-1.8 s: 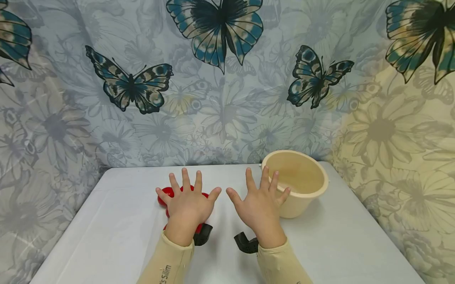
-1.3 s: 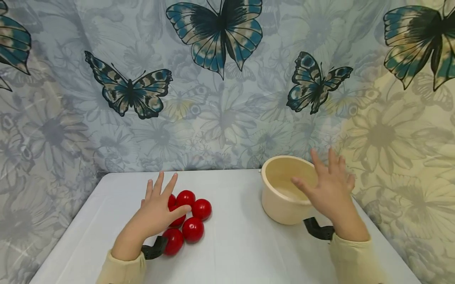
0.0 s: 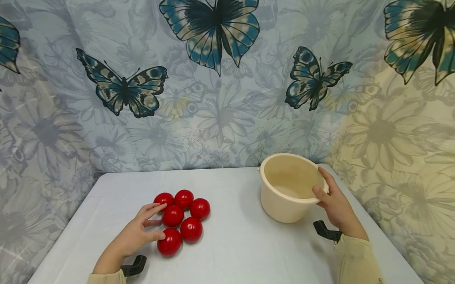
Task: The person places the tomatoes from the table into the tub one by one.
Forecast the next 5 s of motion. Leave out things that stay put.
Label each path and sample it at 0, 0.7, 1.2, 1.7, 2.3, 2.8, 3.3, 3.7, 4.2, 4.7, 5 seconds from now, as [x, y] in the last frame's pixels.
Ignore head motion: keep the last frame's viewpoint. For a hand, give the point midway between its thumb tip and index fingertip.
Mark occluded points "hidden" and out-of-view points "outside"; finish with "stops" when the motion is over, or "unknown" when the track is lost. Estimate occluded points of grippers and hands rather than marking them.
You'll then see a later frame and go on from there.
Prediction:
red tomato: [173, 216] [173, 216] [173, 216] [175, 216] [169, 216] [164, 209] [174, 190] [191, 177] [220, 168] [258, 168] [271, 171]
left hand: [172, 219] [177, 217] [179, 218] [180, 217] [173, 218] [167, 210] [177, 189] [195, 175] [227, 167] [265, 167] [279, 170]

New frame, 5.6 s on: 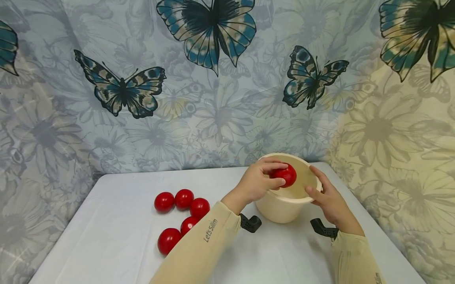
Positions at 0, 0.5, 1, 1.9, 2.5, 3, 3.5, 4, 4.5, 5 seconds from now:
red tomato: [283, 175] [284, 175] [288, 185] [273, 189] stops
left hand: [295, 174] [295, 174] [293, 172] [292, 173] [277, 178] [225, 184] [183, 211] [159, 225] [162, 234] [164, 235]

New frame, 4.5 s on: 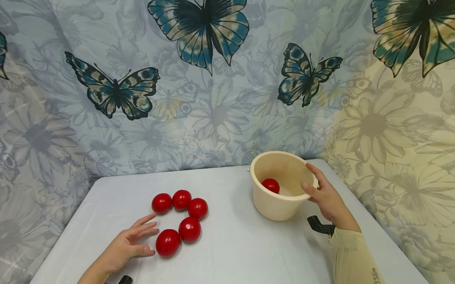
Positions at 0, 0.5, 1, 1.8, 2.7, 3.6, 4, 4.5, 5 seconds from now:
red tomato: [168, 243] [168, 243] [168, 243] [168, 243] [168, 243] [161, 242] [160, 233] [164, 223] [174, 211]
left hand: [159, 235] [162, 236] [166, 237] [172, 239] [173, 242] [167, 237] [165, 228] [168, 218] [178, 206]

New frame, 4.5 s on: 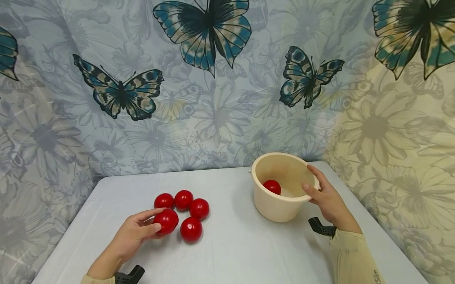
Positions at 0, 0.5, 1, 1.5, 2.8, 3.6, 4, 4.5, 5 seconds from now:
red tomato: [166, 222] [176, 209] [196, 196] [218, 181] [261, 171] [273, 177] [276, 178] [279, 178] [274, 178]
left hand: [170, 218] [180, 206] [199, 192] [221, 177] [268, 168] [282, 173] stops

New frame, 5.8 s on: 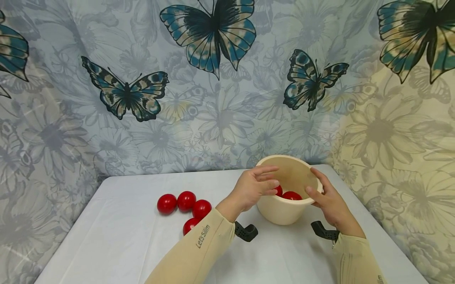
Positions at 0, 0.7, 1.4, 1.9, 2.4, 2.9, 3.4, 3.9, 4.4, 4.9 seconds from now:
left hand: [285, 176] [274, 178] [246, 191] [197, 195] [166, 195] [156, 199] [160, 202] [163, 199] [167, 199] [171, 201]

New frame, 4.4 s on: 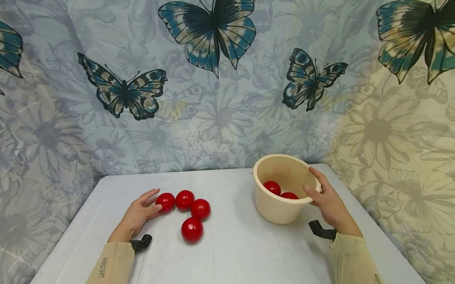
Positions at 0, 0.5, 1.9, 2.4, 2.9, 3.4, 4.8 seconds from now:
red tomato: [165, 203] [165, 203] [157, 200] [158, 195] [162, 189] [181, 182] [246, 172]
left hand: [166, 199] [169, 200] [160, 195] [160, 189] [165, 183] [183, 176] [253, 167]

